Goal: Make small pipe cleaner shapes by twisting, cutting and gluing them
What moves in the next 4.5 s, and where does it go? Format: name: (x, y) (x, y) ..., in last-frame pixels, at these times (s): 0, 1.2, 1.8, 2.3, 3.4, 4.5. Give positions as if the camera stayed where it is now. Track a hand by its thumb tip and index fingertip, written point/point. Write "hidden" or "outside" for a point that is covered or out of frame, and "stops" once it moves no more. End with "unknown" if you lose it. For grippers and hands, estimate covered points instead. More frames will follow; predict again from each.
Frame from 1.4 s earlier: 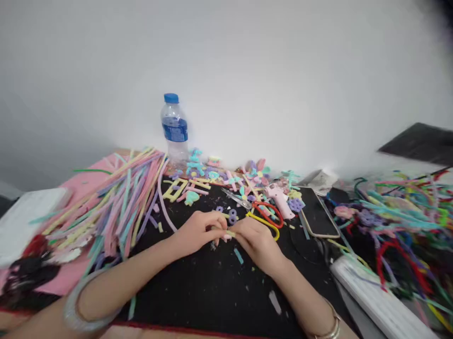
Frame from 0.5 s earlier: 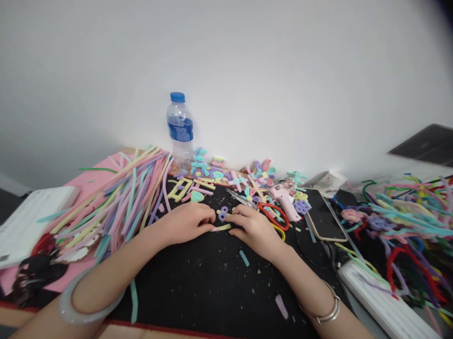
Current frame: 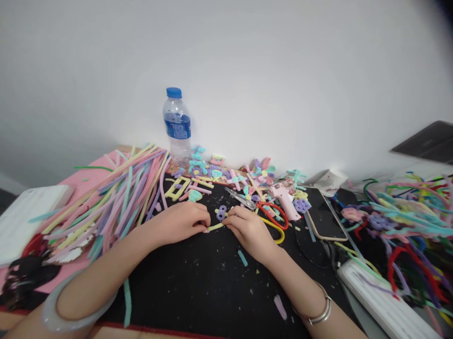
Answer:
long pale yellow pipe cleaner: hidden hidden hidden hidden (266, 218) (240, 179)
left hand: (206, 226)/(207, 233) (216, 227)/(217, 231) (218, 226)/(219, 233) (213, 223)/(212, 229) (226, 218)/(230, 219) (223, 179)/(226, 176)
right hand: (228, 221)/(222, 225) (227, 225)/(221, 227) (231, 224)/(227, 226) (263, 189)/(262, 193) (283, 207)/(276, 216) unknown

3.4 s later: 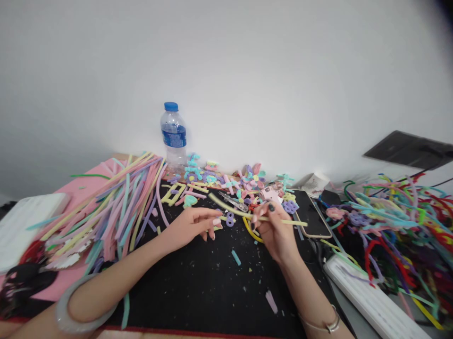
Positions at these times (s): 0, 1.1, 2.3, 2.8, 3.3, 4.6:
long pale yellow pipe cleaner: (256, 218) (231, 183) (255, 184) (253, 180) (252, 183) (246, 189)
medium pale yellow pipe cleaner: hidden hidden hidden hidden (245, 218) (233, 223)
left hand: (219, 219)/(224, 220) (216, 183)/(219, 181) (243, 176)/(245, 174) (238, 168)/(242, 170) (235, 186)/(235, 177) (233, 217)/(220, 233)

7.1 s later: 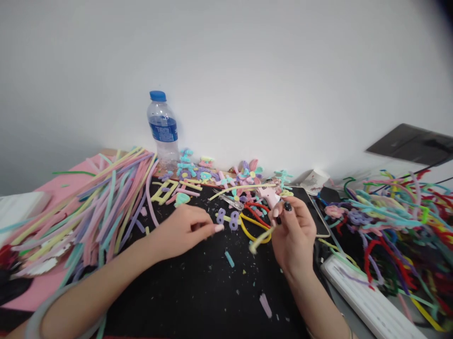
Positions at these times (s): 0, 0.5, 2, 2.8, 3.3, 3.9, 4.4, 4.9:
medium pale yellow pipe cleaner: (263, 236) (250, 237) (240, 255) (242, 219) (217, 224) (224, 226) (215, 246) (212, 245)
purple looped pipe cleaner shape with yellow bar: (227, 218) (238, 223) (213, 220) (219, 223) stops
left hand: (220, 228)/(209, 240) (213, 213)/(205, 220) (193, 232)/(191, 238) (213, 211)/(210, 214) (215, 210)/(218, 218) (222, 227)/(222, 242) (222, 227)/(224, 232) (221, 225)/(212, 236)
right hand: (284, 207)/(283, 202) (266, 209)/(261, 205) (224, 217)/(222, 214) (264, 193)/(258, 207) (238, 217)/(230, 219) (228, 227)/(236, 223) (235, 221)/(233, 224) (236, 217)/(239, 229)

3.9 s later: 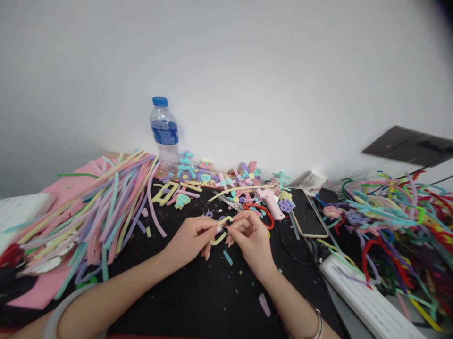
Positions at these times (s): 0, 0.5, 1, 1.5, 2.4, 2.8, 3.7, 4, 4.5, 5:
medium pale yellow pipe cleaner: (223, 226) (214, 245) (211, 244) (211, 232) (212, 230) (218, 231) (221, 226) (224, 227) stops
left hand: (221, 227)/(221, 241) (221, 227)/(223, 231) (220, 225)/(211, 236) (215, 216)/(212, 223) (217, 219)/(213, 226) (219, 225)/(216, 233) (223, 235)/(227, 220) (220, 233)/(225, 222) (216, 228)/(223, 224) (221, 233)/(226, 232)
right hand: (227, 226)/(235, 223) (234, 221)/(232, 224) (234, 217)/(238, 229) (228, 225)/(232, 243) (226, 229)/(228, 227) (229, 224)/(231, 214) (235, 217)/(234, 219) (235, 217)/(233, 217) (233, 219)/(232, 219) (236, 222)/(234, 216)

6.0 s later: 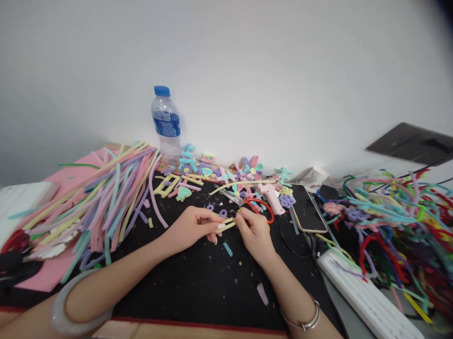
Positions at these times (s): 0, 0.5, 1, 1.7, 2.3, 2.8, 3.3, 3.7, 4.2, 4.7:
medium pale yellow pipe cleaner: (226, 224) (227, 221) (226, 221) (222, 223) (217, 215) (213, 210) (214, 225) (212, 220) (216, 207) (227, 217)
left hand: (223, 226)/(227, 225) (218, 223)/(222, 219) (216, 218)/(218, 225) (221, 220)/(220, 220) (218, 210)/(215, 211) (222, 214)/(219, 211) (217, 209)/(213, 221) (214, 203)/(214, 214) (221, 215)/(216, 226) (225, 220)/(226, 224)
right hand: (235, 213)/(244, 229) (239, 213)/(247, 231) (237, 215)/(246, 232) (229, 219)/(225, 218) (225, 218)/(230, 224) (223, 220)/(226, 228) (217, 234)/(222, 246) (218, 232)/(218, 241) (223, 223)/(227, 234) (250, 208)/(249, 221)

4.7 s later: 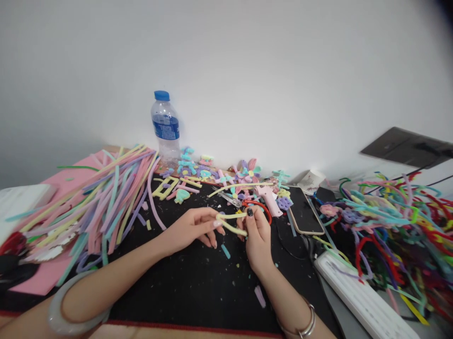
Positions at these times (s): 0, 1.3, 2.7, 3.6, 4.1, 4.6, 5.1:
medium pale yellow pipe cleaner: (225, 219) (221, 231) (222, 234) (220, 235) (222, 239) (217, 213) (211, 203)
left hand: (223, 222)/(224, 226) (224, 226)/(221, 234) (225, 232)/(220, 242) (222, 231)/(218, 239) (223, 236)/(219, 245) (217, 213)/(215, 224) (213, 204)/(211, 211)
right hand: (248, 210)/(247, 223) (249, 209)/(249, 224) (248, 210)/(247, 225) (246, 210)/(245, 225) (245, 210)/(243, 223) (252, 206)/(251, 202) (270, 201)/(276, 193)

